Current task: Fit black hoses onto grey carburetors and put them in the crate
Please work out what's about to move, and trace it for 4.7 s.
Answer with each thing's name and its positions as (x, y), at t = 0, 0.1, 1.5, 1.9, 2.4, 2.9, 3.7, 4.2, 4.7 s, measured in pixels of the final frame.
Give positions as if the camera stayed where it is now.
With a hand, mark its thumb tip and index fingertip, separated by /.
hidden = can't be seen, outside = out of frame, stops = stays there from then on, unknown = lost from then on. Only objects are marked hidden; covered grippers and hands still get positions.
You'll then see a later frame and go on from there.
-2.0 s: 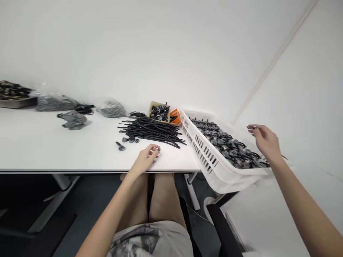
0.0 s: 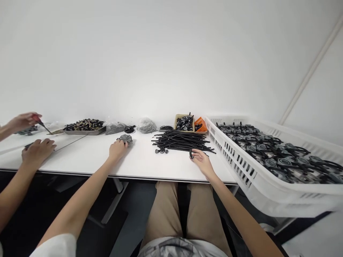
grey metal carburetor: (130, 143) (132, 144) (188, 161) stops
right hand: (192, 158)/(192, 151) (192, 158)/(192, 150) (194, 152)/(192, 145) (194, 153)/(193, 148) (194, 153)/(193, 150) (193, 153)/(194, 151) (193, 154)/(194, 152) (196, 153)/(198, 154) (195, 152)/(194, 152)

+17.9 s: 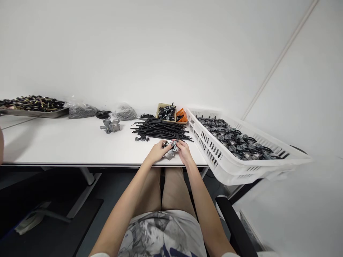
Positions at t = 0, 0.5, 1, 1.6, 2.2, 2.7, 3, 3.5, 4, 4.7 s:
grey metal carburetor: (171, 149) (170, 149) (170, 150) (171, 151) (170, 151) (170, 150) (170, 150) (158, 142) (148, 140) (153, 140)
grey carburetor cap with black rubber tip: (176, 141) (176, 142) (178, 142) (178, 143) (177, 145) (175, 145) (174, 142) (159, 132) hidden hidden
black rubber hose: hidden hidden hidden hidden hidden hidden hidden hidden (174, 140) (178, 133)
left hand: (172, 144)/(169, 143) (171, 145)/(169, 142) (171, 147)/(172, 141) (172, 146)/(173, 141) (172, 147)/(173, 142) (171, 146)/(172, 141) (171, 145)/(171, 141) (152, 133)/(162, 136) (139, 134)/(151, 134) (146, 134)/(154, 135)
right hand: (175, 141)/(173, 141) (178, 140)/(178, 139) (177, 142)/(178, 140) (177, 143)/(177, 141) (178, 144)/(177, 143) (176, 145)/(174, 141) (174, 143)/(175, 139) (170, 127)/(167, 125) (181, 142)/(178, 143) (171, 145)/(169, 138)

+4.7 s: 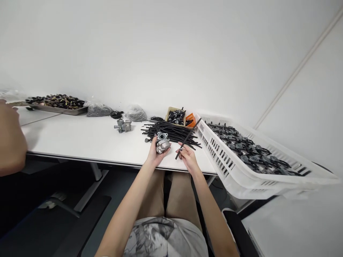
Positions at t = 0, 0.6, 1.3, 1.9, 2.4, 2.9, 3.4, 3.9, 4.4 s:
grey metal carburetor: (162, 143) (162, 143) (164, 144) (167, 145) (168, 144) (166, 144) (165, 143) (165, 144) (171, 147)
grey carburetor cap with black rubber tip: hidden hidden (161, 135) (165, 136) (165, 136) (165, 136) (165, 136) (164, 135) (170, 137)
black rubber hose: (188, 138) (199, 142) (185, 147) (198, 152) (199, 152) (197, 157) (198, 157) (198, 157) (183, 139)
left hand: (156, 136)/(164, 138) (156, 136)/(163, 138) (159, 137)/(165, 139) (167, 139)/(163, 138) (168, 139)/(163, 137) unknown
right hand: (180, 150)/(178, 143) (203, 141)/(200, 137) (176, 148)/(177, 151) (179, 148)/(182, 154) (178, 149)/(181, 154) (174, 151)/(177, 155) (174, 151)/(176, 154) (173, 151)/(175, 155) (175, 150)/(180, 150)

